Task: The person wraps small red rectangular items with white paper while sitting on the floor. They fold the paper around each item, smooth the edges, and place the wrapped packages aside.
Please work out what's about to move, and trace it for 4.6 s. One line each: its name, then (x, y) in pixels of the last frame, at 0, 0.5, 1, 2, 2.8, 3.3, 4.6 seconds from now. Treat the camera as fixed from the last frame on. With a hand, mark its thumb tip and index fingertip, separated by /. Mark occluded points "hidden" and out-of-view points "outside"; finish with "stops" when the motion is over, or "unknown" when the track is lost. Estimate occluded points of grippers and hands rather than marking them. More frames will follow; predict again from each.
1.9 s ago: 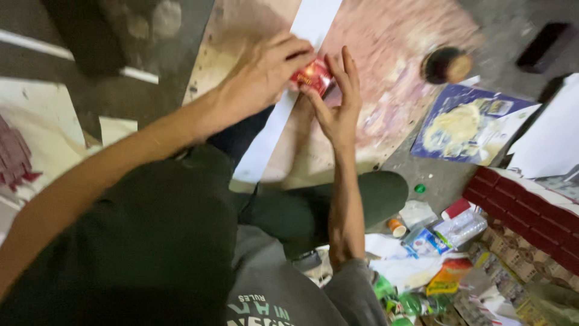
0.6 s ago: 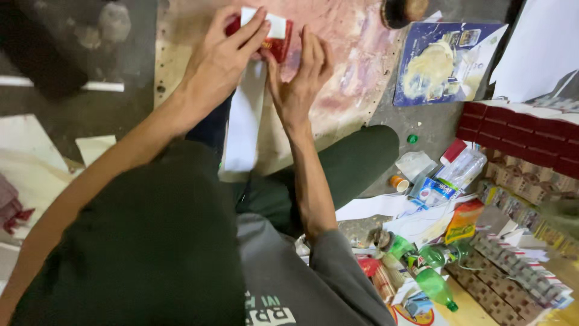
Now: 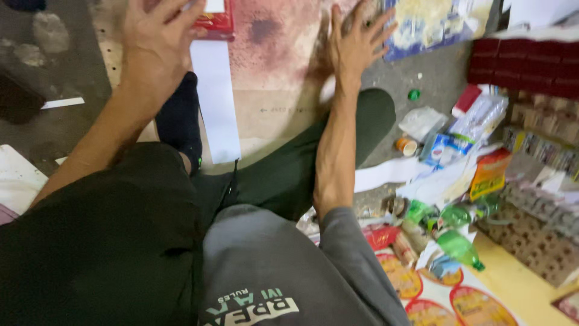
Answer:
stack of red folded cartons: (212, 20) (215, 17) (219, 21) (227, 5) (212, 55) (217, 37) (214, 31)
white paper strip: (214, 86) (213, 89) (209, 91) (219, 33) (208, 51) (211, 45) (210, 26)
left hand: (193, 29)/(201, 9) (189, 27)/(201, 12) (196, 30)/(203, 15) (195, 30)/(197, 13) (208, 96)/(196, 3) (201, 50)/outside (215, 70)/(207, 9)
right hand: (328, 13)/outside (330, 33)/(360, 24) (242, 156)/(215, 135) (232, 25)/outside (270, 83)/(299, 29) (325, 39)/(359, 18) (158, 13)/outside

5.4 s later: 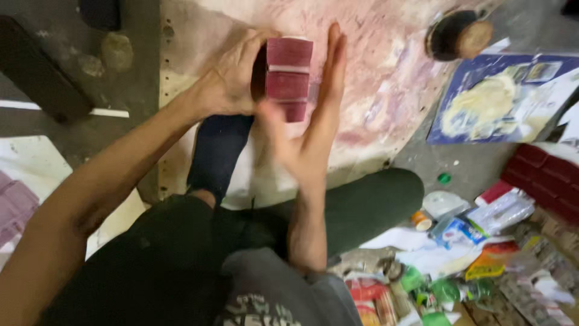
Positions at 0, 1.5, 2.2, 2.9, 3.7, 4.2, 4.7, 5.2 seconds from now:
stack of red folded cartons: (288, 78) (290, 68) (300, 76) (292, 68) (397, 131) (478, 185) (480, 180) (498, 175)
white paper strip: (289, 39) (295, 71) (309, 49) (292, 67) (397, 136) (482, 185) (482, 176) (511, 172)
left hand: (276, 107)/(273, 37) (273, 98)/(272, 31) (291, 86)/(271, 23) (278, 76)/(262, 49) (364, 134)/(372, 98) (481, 179)/(473, 159) unknown
right hand: (262, 103)/(335, 56) (240, 22)/outside (309, 89)/(329, 70) (306, 88)/(317, 79) (389, 159)/(400, 155) (475, 196)/(458, 204) (477, 200)/(477, 199) (386, 139)/(421, 125)

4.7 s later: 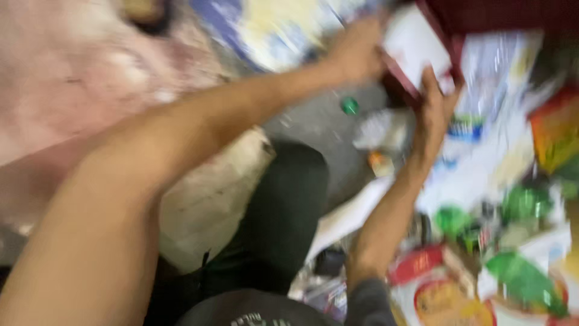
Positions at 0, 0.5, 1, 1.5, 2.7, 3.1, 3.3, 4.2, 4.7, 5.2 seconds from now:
stack of red folded cartons: (421, 51) (402, 32) stops
white paper strip: (416, 45) (416, 11) stops
white paper strip: hidden hidden hidden hidden (328, 217) (95, 217) (83, 183) (7, 169) stops
right hand: (434, 77)/(444, 71) (202, 133)/(210, 93) (102, 174)/(90, 140) (114, 185)/(98, 160) (312, 217)/(328, 193) (146, 205)/(132, 181) (157, 197)/(140, 170) (91, 149)/(69, 131) outside outside

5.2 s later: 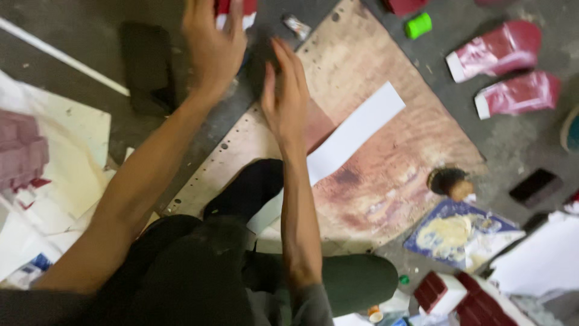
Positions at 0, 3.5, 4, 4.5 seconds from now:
right hand: (276, 75)/(284, 50) (312, 156)/(321, 147) (316, 155)/(324, 146) (311, 155)/(320, 145)

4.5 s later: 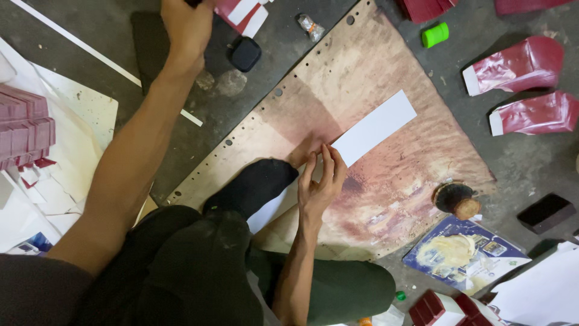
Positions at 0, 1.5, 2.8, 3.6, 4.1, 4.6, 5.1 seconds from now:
white paper strip: (342, 151) (342, 151) (329, 163) (296, 175) stops
bunch of red carton sheets with white tabs: (534, 5) (534, 5) hidden hidden hidden (507, 93) (323, 196)
right hand: (314, 156)/(324, 147) (292, 146)/(314, 126) (427, 122)/(424, 123) unknown

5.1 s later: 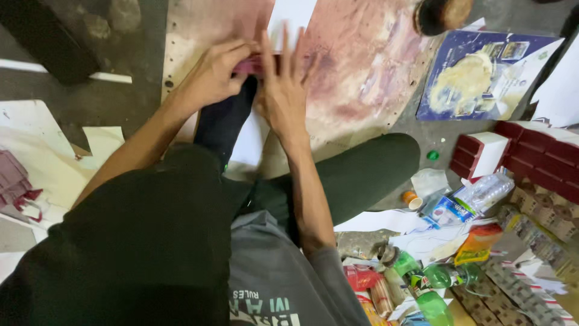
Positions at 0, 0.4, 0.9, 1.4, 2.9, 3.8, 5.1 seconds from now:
bunch of red carton sheets with white tabs: (262, 64) (273, 66) (283, 103) (275, 52) (267, 80) (251, 66) (262, 61)
left hand: (245, 76)/(260, 42) (259, 78)/(264, 38) (265, 114)/(276, 87) (254, 55)/(252, 40) (254, 85)/(260, 84) (253, 83)/(264, 45) (253, 74)/(248, 52)
right hand: (259, 87)/(273, 44) (262, 85)/(313, 56) (323, 86)/(295, 85) (205, 184)/(227, 109) (280, 78)/(299, 56) (245, 94)/(288, 51) (269, 77)/(319, 53)

